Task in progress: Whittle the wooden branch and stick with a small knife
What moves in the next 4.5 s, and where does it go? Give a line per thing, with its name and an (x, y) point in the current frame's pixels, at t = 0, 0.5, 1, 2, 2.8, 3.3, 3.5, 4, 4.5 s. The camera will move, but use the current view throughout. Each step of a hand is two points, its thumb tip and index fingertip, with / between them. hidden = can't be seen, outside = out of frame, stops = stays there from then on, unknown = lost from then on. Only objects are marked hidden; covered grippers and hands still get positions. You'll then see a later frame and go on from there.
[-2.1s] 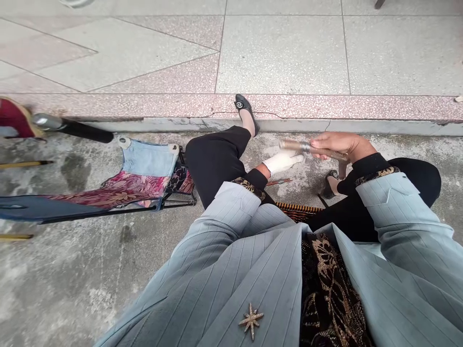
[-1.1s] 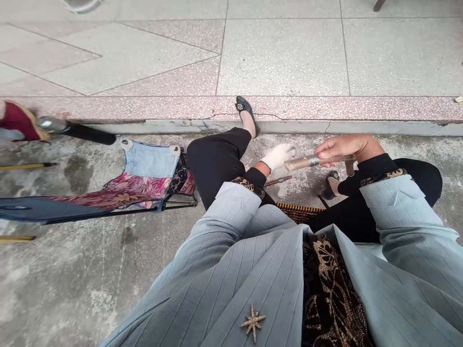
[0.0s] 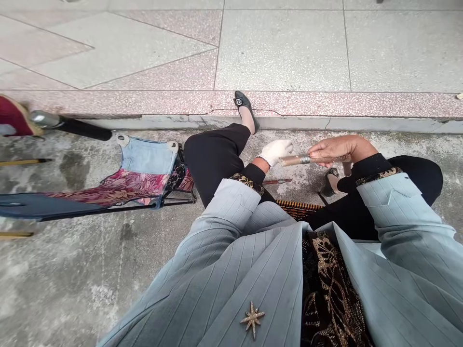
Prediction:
wooden branch with a metal band: (316, 158) (315, 142) (315, 162) (322, 151) (328, 128) (320, 151) (324, 123) (325, 143) (322, 149)
left hand: (291, 148)/(291, 152) (304, 157)/(301, 163) (296, 147)/(297, 158) (293, 146)/(295, 151) (297, 150)/(295, 154) (299, 152)/(298, 156) (303, 153)/(301, 160) (297, 148)/(297, 153) (301, 151)/(300, 156)
right hand: (309, 161)/(320, 164) (304, 140)/(316, 147) (312, 160)/(324, 166) (319, 150)/(328, 157) (326, 119)/(330, 134) (312, 155)/(328, 156) (315, 116)/(320, 129) (323, 137)/(328, 149) (312, 154)/(329, 154)

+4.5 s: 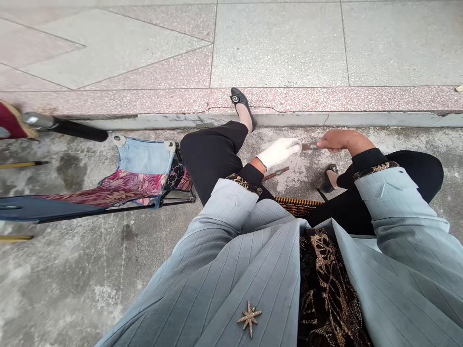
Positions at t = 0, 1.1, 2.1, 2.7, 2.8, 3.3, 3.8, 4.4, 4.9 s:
wooden branch with a metal band: (320, 146) (325, 112) (316, 139) (316, 149) (317, 132) (320, 145) (318, 136) (321, 149) (318, 150)
left hand: (298, 148)/(298, 153) (301, 151)/(301, 157) (302, 152)/(301, 157) (300, 150)/(300, 156) (306, 156)/(305, 162) (297, 147)/(297, 152) (307, 155)/(306, 162) (303, 156)/(302, 161) (299, 143)/(298, 149)
right hand: (310, 150)/(327, 150) (321, 103)/(321, 118) (307, 138)/(321, 146) (306, 151)/(324, 153) (307, 134)/(321, 142) (318, 143)/(328, 150) (311, 136)/(324, 145) (319, 145)/(327, 153) (308, 147)/(324, 151)

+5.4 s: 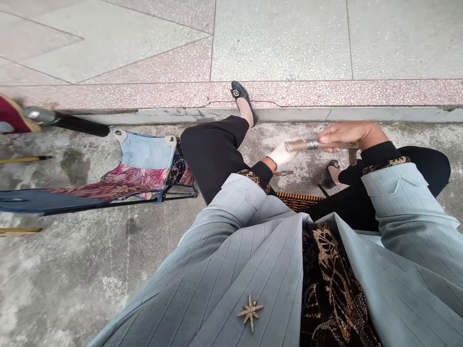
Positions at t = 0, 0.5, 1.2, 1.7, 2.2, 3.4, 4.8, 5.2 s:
wooden branch with a metal band: (320, 145) (319, 140) (317, 157) (321, 123) (318, 154) (319, 150) (329, 114) (323, 147)
left hand: (301, 146)/(301, 150) (307, 147)/(305, 153) (292, 133)/(293, 138) (309, 152)/(308, 157) (298, 139)/(298, 144) (303, 145)/(303, 150) (298, 143)/(298, 148) (291, 134)/(293, 138)
right hand: (317, 143)/(329, 151) (309, 140)/(324, 145) (310, 159)/(330, 160) (315, 116)/(322, 130) (309, 156)/(329, 156) (311, 153)/(328, 152) (325, 106)/(326, 123) (319, 145)/(333, 152)

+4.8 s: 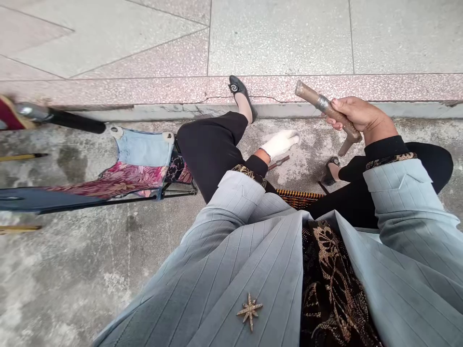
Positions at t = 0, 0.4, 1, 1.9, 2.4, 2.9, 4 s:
wooden branch with a metal band: (330, 110) (323, 144) (321, 127) (319, 138) (322, 139) (318, 134) (320, 122)
left hand: (298, 139)/(297, 144) (290, 130)/(292, 135) (301, 141)/(301, 147) (303, 146)/(303, 151) unknown
right hand: (326, 102)/(326, 119) (319, 142)/(333, 149) (313, 126)/(327, 135) (309, 141)/(326, 141) (320, 135)/(328, 145) (307, 136)/(324, 140) (315, 121)/(322, 131)

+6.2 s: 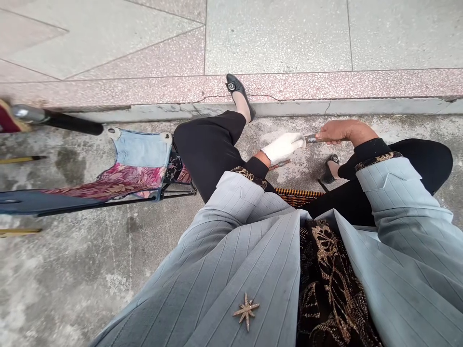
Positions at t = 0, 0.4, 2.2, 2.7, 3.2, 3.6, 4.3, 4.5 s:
wooden branch with a metal band: (318, 139) (324, 127) (319, 129) (321, 119) (320, 142) (321, 117) (318, 131) (315, 122)
right hand: (309, 141)/(327, 141) (322, 121)/(329, 133) (312, 132)/(325, 138) (320, 121)/(322, 128) (315, 144)/(328, 146) (318, 115)/(324, 126) (307, 137)/(322, 138) (306, 122)/(317, 129)

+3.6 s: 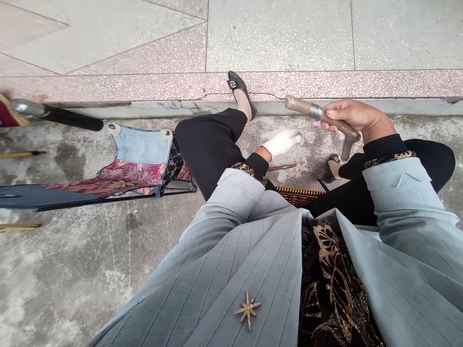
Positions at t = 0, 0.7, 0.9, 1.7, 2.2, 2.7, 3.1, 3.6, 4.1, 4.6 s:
wooden branch with a metal band: (324, 116) (319, 130) (317, 121) (319, 131) (321, 132) (320, 129) (320, 122) (326, 138) (321, 49) (310, 70)
left hand: (301, 137)/(301, 144) (303, 135)/(301, 142) (306, 138)/(304, 146) (304, 139)/(302, 146) (302, 139)/(300, 146) (301, 132)/(300, 137) (296, 129)/(296, 134) (299, 112)/(297, 119) (296, 93)/(287, 105) (289, 104)/(280, 116)
right hand: (321, 114)/(326, 125) (309, 136)/(323, 138) (308, 121)/(319, 128) (313, 135)/(326, 137) (321, 131)/(325, 138) (312, 132)/(324, 134) (318, 120)/(324, 130) (319, 145)/(338, 139) (308, 45)/(315, 56) (305, 59)/(309, 77)

